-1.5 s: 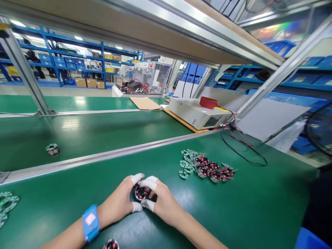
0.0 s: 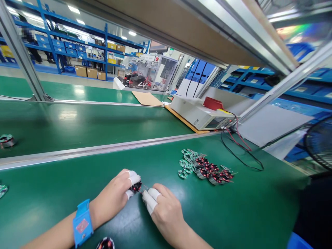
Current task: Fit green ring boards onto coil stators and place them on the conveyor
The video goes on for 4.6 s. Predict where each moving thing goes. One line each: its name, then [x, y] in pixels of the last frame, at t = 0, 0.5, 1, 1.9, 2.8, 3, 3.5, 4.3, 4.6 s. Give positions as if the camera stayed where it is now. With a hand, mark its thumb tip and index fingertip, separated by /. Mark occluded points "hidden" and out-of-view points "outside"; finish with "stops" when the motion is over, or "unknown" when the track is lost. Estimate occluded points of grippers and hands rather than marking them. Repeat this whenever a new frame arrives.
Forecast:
black stator with copper coils: [136, 186] [136, 192] [136, 192] [136, 193] [136, 194] [136, 194] [138, 195] [143, 194] [143, 195]
green ring circuit board: [183, 174] [183, 174] [172, 176] [148, 179] [138, 190] [137, 191] [139, 193] [144, 192] [145, 193]
left hand: [126, 189]/[142, 186] [133, 194]/[139, 196] [125, 192]/[143, 180] [142, 202]/[133, 190] [135, 197]/[131, 194] [133, 197]/[131, 194] [133, 199]/[132, 195] [128, 199]/[138, 198] [131, 206]/[138, 210]
right hand: [150, 196]/[146, 201] [149, 194]/[144, 200] [181, 172]/[185, 179] [143, 185]/[142, 176] [139, 199]/[136, 182] [137, 198]/[135, 182] [135, 199]/[133, 188] [143, 202]/[135, 184] [142, 200]/[135, 184]

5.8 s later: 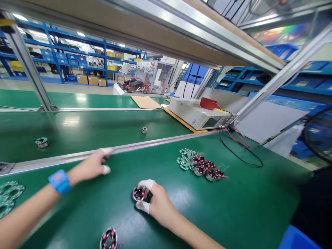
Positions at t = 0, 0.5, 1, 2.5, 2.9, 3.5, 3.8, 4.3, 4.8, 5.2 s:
black stator with copper coils: [139, 194] [135, 189] [136, 187] [132, 189] [131, 189] [131, 188] [136, 190] [135, 191] [78, 170] [16, 148]
green ring circuit board: hidden hidden hidden [130, 185] [129, 186] [131, 185] [135, 186] [135, 188] [75, 167] [14, 145]
black stator with copper coils: [109, 239] [109, 239] [109, 239] [109, 239] [109, 239] [109, 239] [109, 239] [109, 239] [109, 242] [135, 188]
left hand: [109, 165]/[115, 155] [134, 197]/[140, 191] [134, 198]/[141, 189] [138, 194]/[131, 190] [136, 194]/[130, 191] [133, 199]/[131, 190] [131, 196]/[136, 204] [134, 199]/[138, 194] unknown
right hand: [140, 206]/[138, 192] [142, 195]/[136, 200] [181, 163]/[178, 160] [136, 195]/[132, 183] [139, 193]/[132, 182] [134, 195]/[131, 185] [136, 197]/[132, 183] [149, 197]/[141, 193] outside/[106, 238] [139, 195]/[132, 182]

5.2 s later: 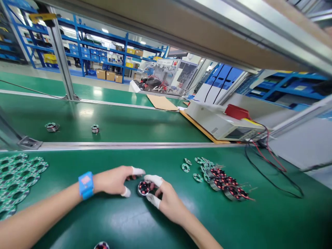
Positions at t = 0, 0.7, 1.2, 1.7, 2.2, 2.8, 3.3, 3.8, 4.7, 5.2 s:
black stator with copper coils: [144, 187] [141, 186] [137, 186] [140, 187] [141, 183] [146, 185] [145, 181] [141, 177] [143, 180] [144, 183]
left hand: [125, 188]/[141, 169] [136, 193]/[147, 190] [136, 193]/[142, 193] [136, 192]/[146, 191] [135, 185]/[146, 186] [141, 180]/[145, 189] [144, 179]/[144, 187] [134, 178]/[141, 183] [135, 180]/[143, 184] [139, 191]/[148, 189]
right hand: [147, 195]/[142, 181] [150, 190]/[144, 188] [142, 188]/[140, 191] [149, 187]/[143, 190] [147, 202]/[142, 199] [151, 185]/[147, 189] [150, 186]/[150, 197] [149, 187]/[149, 197] [148, 195]/[149, 205] [154, 194]/[150, 199]

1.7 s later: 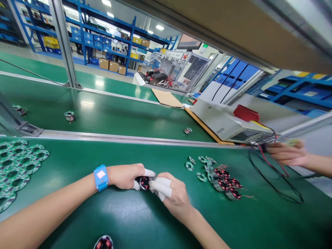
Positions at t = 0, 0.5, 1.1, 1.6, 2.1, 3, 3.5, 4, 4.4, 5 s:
black stator with copper coils: [145, 183] [146, 180] [151, 181] [150, 178] [146, 173] [147, 176] [149, 180] [147, 183] [147, 183] [145, 181]
green ring circuit board: [189, 166] [189, 166] [189, 166] [189, 166] [189, 166] [189, 166] [189, 166] [190, 165] [159, 166] [149, 180]
left hand: [140, 188]/[151, 187] [139, 180]/[151, 183] [146, 176]/[150, 185] [149, 176]/[149, 183] [138, 173]/[146, 179] [140, 175]/[148, 180] [143, 187]/[153, 185] [135, 171]/[151, 167] [155, 168]/[155, 175] [152, 193]/[142, 182]
right hand: [155, 185]/[148, 186] [153, 199]/[147, 195] [156, 182]/[152, 185] [155, 183]/[155, 193] [155, 184]/[154, 193] [154, 192]/[154, 202] [160, 191]/[155, 196] [195, 164]/[188, 158] [162, 170]/[158, 162] [150, 186]/[147, 176]

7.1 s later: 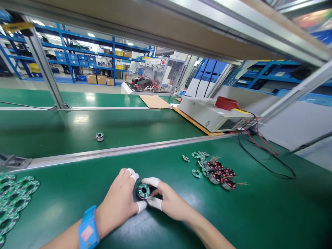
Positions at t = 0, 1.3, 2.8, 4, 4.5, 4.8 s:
black stator with copper coils: [144, 193] [107, 137] [56, 144] stops
green ring circuit board: [144, 190] [107, 135] [55, 141] stops
black stator with copper coils: outside outside outside outside [145, 188] [145, 188]
green ring circuit board: hidden hidden [183, 162] [143, 178] [143, 182] [142, 182]
left hand: [141, 199]/[142, 187] [113, 132]/[111, 133] [136, 180]/[148, 172] [147, 177]/[146, 189] [151, 195]/[142, 188] [152, 191]/[141, 189]
right hand: [148, 201]/[140, 183] outside [188, 160]/[180, 160] [150, 185]/[150, 170] [148, 191]/[146, 179] [150, 189]/[144, 179]

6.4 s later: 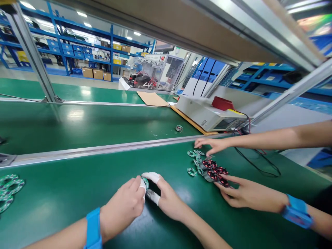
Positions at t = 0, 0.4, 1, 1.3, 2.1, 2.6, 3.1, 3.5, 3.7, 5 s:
black stator with copper coils: [145, 186] [119, 156] [16, 143] [16, 143] [16, 143] [16, 143] [16, 143] [16, 143] [16, 143] hidden
green ring circuit board: [145, 183] [119, 154] [14, 139] [14, 139] [14, 139] [14, 139] [14, 139] [14, 139] [14, 139] hidden
black stator with copper coils: hidden hidden [147, 190] [145, 188] [144, 189] [145, 192] [144, 190] [143, 190] [144, 191] [78, 136]
green ring circuit board: [192, 172] [192, 172] [192, 172] [192, 172] [191, 172] [157, 183] [151, 182] [145, 188] [146, 189] [77, 133]
left hand: [138, 194]/[143, 196] [120, 156]/[120, 156] [129, 186]/[141, 168] [147, 200]/[153, 178] [139, 197]/[150, 190] [148, 182]/[148, 181] [151, 201]/[141, 189] [147, 194]/[138, 191] [143, 196]/[138, 192] [87, 132]/[83, 136]
right hand: [148, 191]/[143, 176] [221, 201]/[218, 211] [145, 201]/[140, 185] [150, 195]/[150, 177] [193, 171]/[194, 173] [154, 185]/[154, 177] [149, 189]/[147, 177] [146, 194]/[142, 181] [146, 194]/[143, 180] unknown

